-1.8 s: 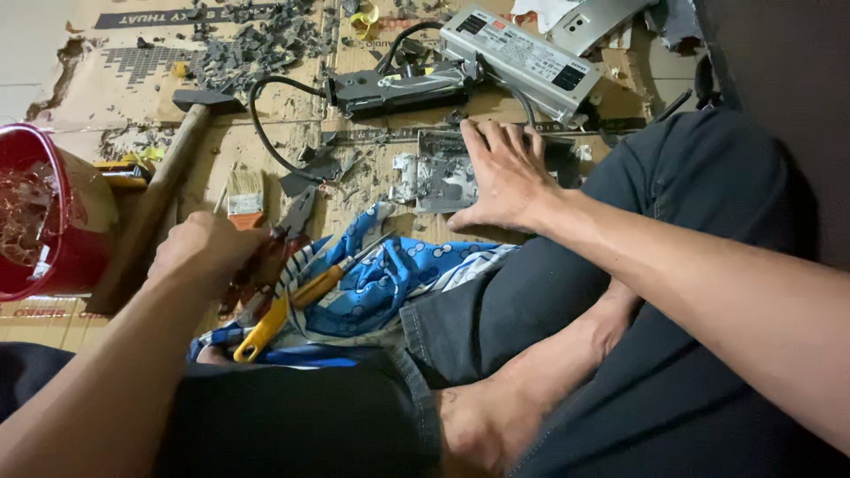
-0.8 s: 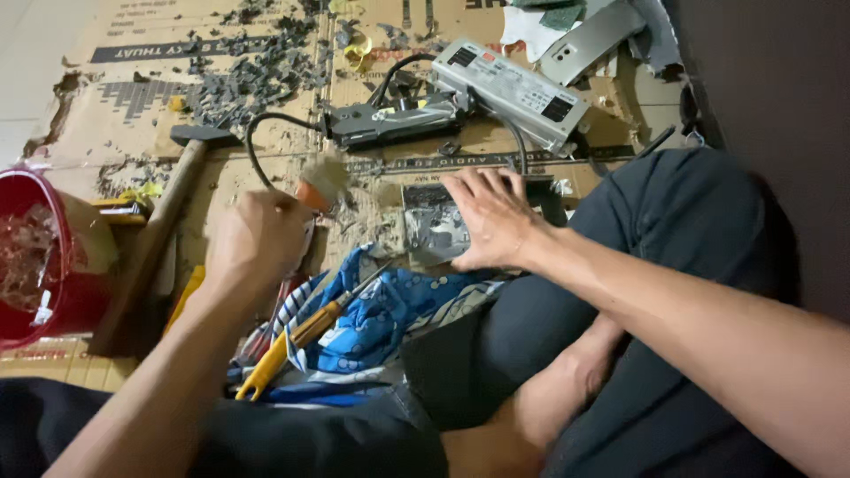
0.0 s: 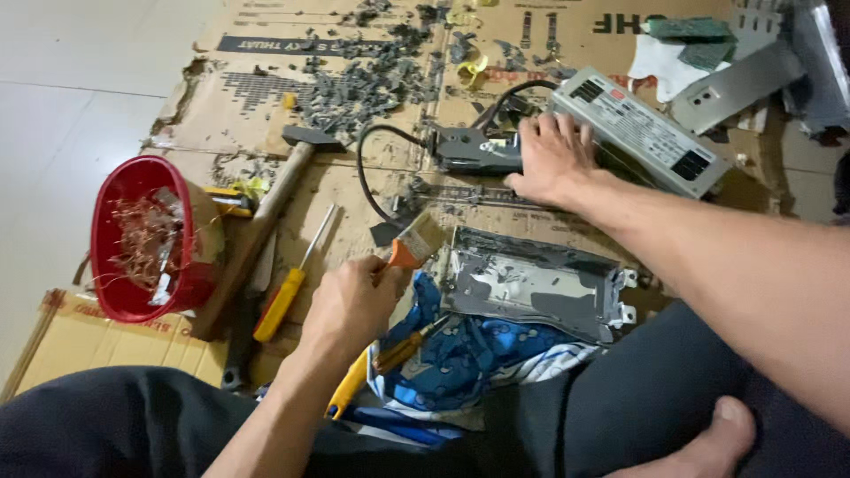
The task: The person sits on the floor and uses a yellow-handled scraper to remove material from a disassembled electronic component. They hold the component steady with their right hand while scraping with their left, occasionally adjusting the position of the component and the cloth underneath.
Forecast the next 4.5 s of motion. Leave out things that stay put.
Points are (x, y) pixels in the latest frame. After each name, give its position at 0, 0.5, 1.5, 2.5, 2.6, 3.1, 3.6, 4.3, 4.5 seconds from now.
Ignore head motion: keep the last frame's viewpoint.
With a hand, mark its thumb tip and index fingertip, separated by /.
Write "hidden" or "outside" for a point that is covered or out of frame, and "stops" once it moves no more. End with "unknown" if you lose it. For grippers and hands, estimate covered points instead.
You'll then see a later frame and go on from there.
orange-handled paintbrush: (405, 254) (421, 255) (349, 326) (349, 326) (349, 326) (349, 326) (349, 326) (349, 326) hidden
open metal casing with grey residue: (534, 284) (534, 284) (566, 275) (573, 269) (573, 270) stops
black potted circuit module with cables: (502, 153) (643, 119) (700, 136) stops
yellow-handled scraper: (382, 361) (382, 361) (411, 344) (368, 370) (368, 370) (367, 378) (361, 333) (352, 298) (364, 296)
blue patterned and striped cloth: (458, 358) (458, 358) (458, 358) (458, 358) (458, 358) (458, 358) (458, 358) (437, 339) (406, 325)
left hand: (402, 272)/(395, 275) (411, 275)/(402, 277) (417, 352)/(411, 339) (381, 314)/(365, 292) (387, 310)/(372, 301) (408, 356)/(384, 347) (390, 333)/(369, 324) (398, 342)/(380, 316) (345, 314)/(324, 288)
right hand: (509, 182)/(528, 132) (624, 156)/(687, 130) (529, 322)/(545, 232) (512, 313)/(551, 218) (512, 313)/(550, 219) (512, 307)/(551, 219) (512, 312)/(552, 219) stops

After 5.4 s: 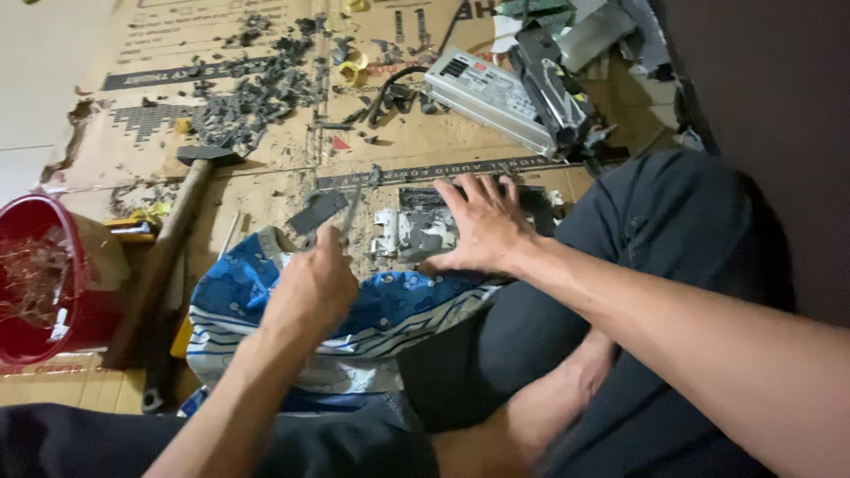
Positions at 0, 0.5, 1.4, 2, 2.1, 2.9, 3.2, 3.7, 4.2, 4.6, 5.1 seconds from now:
yellow-handled scraper: (327, 263) (358, 281) (359, 301) (363, 303) (364, 303) (356, 296) (357, 293) (359, 306) (359, 297) stops
left hand: (352, 272)/(343, 260) (372, 261)/(363, 275) (372, 279)/(363, 291) (374, 281)/(371, 291) (377, 281)/(375, 295) (371, 279)/(361, 292) (370, 273)/(365, 287) (375, 283)/(371, 295) (369, 277)/(366, 288) (373, 287)/(369, 292) (371, 280)/(364, 287)
right hand: (427, 263)/(437, 182) (421, 272)/(437, 183) (416, 284)/(434, 193) stops

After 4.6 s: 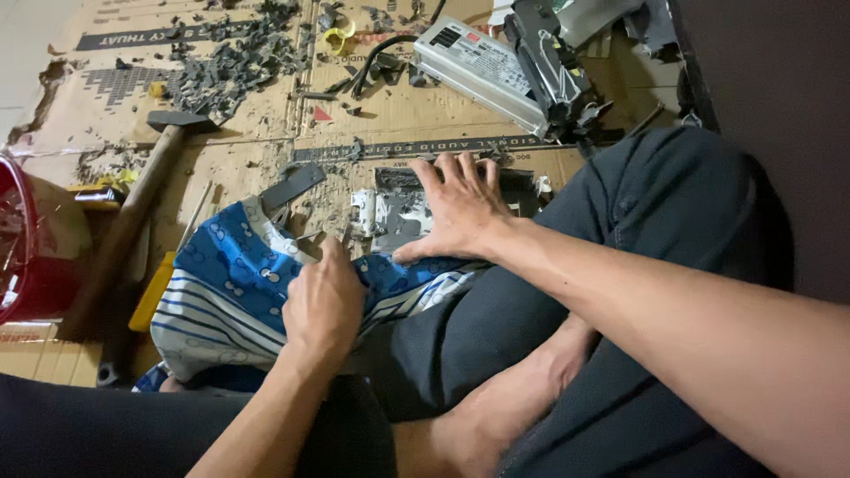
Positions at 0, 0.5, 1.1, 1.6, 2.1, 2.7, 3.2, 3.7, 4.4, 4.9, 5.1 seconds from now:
yellow-handled scraper: (333, 274) (332, 276) (339, 272) (338, 273) (337, 264) (315, 256) (339, 289) (337, 287) (337, 270) stops
blue patterned and striped cloth: (276, 288) (276, 288) (276, 288) (276, 288) (276, 288) (276, 288) (287, 285) (290, 284) (299, 293) stops
left hand: (346, 264)/(342, 269) (345, 257)/(338, 265) (346, 254)/(343, 263) (353, 253)/(351, 265) (347, 253)/(349, 262) (334, 238)/(331, 255) (355, 235)/(349, 250) (355, 244)/(351, 250) (353, 244)/(354, 252) (354, 250)/(355, 255) (356, 255)/(354, 260)

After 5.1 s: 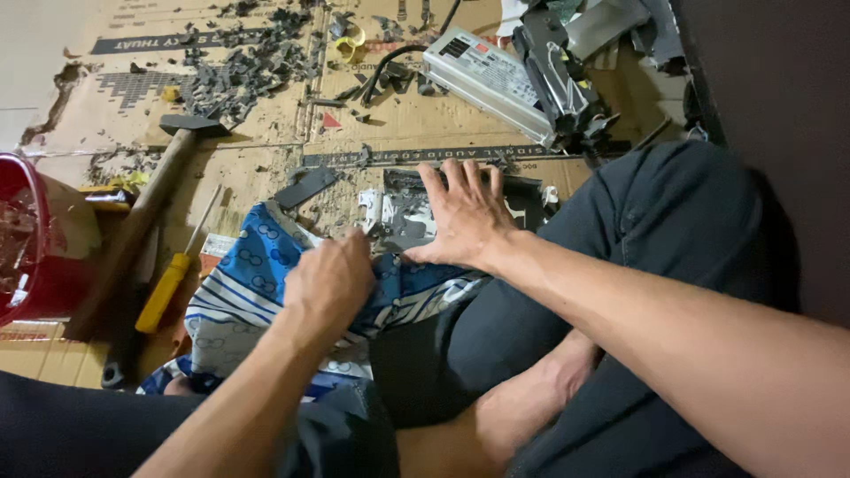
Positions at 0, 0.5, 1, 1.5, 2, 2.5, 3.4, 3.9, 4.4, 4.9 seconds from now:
yellow-handled scraper: (341, 272) (234, 259) (276, 234) (255, 235) (207, 307) (317, 223) (259, 266) (258, 233) stops
blue patterned and striped cloth: (300, 292) (300, 292) (300, 292) (300, 292) (317, 311) (336, 301) (317, 301) stops
left hand: (364, 261)/(361, 266) (303, 255)/(308, 253) (368, 249)/(345, 263) (343, 248)/(332, 254) (296, 275)/(287, 293) (372, 220)/(362, 223) (360, 254)/(339, 266) (357, 240)/(341, 259) (365, 242)/(348, 245) (363, 235)/(350, 246)
right hand: (412, 257)/(424, 171) (434, 275)/(401, 173) (407, 279)/(417, 178) (415, 270)/(410, 176) (401, 269)/(420, 167) (398, 244)/(412, 197) (394, 265)/(398, 220) (388, 267)/(400, 218) stops

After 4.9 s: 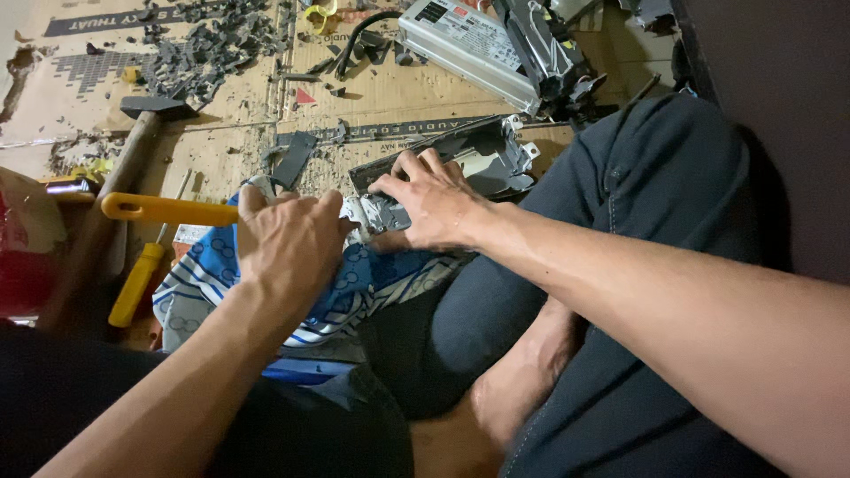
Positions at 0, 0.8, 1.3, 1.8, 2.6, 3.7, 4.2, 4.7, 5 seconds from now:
open metal casing with grey residue: (438, 179) (439, 179) (439, 179) (437, 178) (433, 178) (360, 159) (345, 175) stops
yellow-handled scraper: (234, 216) (234, 222) (234, 231) (230, 235) (242, 267) (255, 281) (269, 286) (284, 286) (282, 288)
left hand: (341, 213)/(328, 225) (341, 219)/(326, 222) (324, 228)/(326, 234) (339, 224)/(318, 233) (334, 230)/(322, 247) (336, 228)/(331, 241) (359, 253)/(355, 263) (367, 260)/(366, 266) (361, 261)/(363, 268)
right hand: (366, 247)/(380, 195) (368, 248)/(380, 194) (367, 249)/(379, 196) (365, 245)/(379, 193) (419, 225)/(383, 148) (387, 200)/(399, 206) (385, 203)/(397, 209) (389, 197)/(406, 202) (383, 198)/(402, 195)

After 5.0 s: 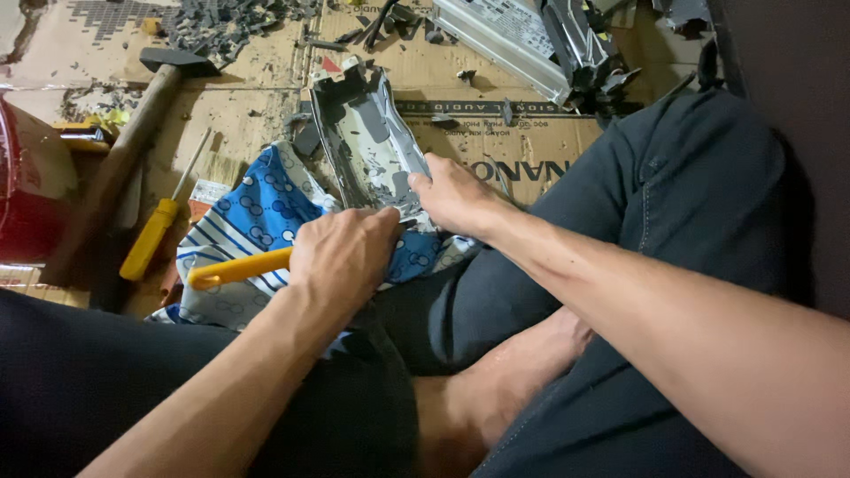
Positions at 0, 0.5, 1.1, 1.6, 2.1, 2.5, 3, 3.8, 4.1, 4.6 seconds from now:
open metal casing with grey residue: (368, 146) (368, 148) (366, 148) (370, 147) (367, 149) (369, 148) (400, 129) (385, 134) (380, 135) (389, 132)
yellow-handled scraper: (300, 255) (301, 266) (308, 262) (301, 260) (303, 265) (308, 262) (302, 269) (308, 235) (305, 245) (313, 254)
left hand: (382, 234)/(382, 242) (377, 236)/(384, 245) (379, 234)/(386, 241) (373, 235)/(383, 239) (380, 238)/(390, 239) (381, 239)/(394, 246) (389, 222)/(381, 235) (384, 213)/(390, 228) (392, 222)/(398, 228) (399, 226)/(399, 240)
right hand: (407, 174)/(423, 173) (412, 175)/(423, 185) (410, 180)/(423, 186) (409, 178)/(423, 189) (412, 177)/(423, 185) (413, 179)/(427, 185) (425, 170)/(443, 162) (410, 183)/(427, 184) stops

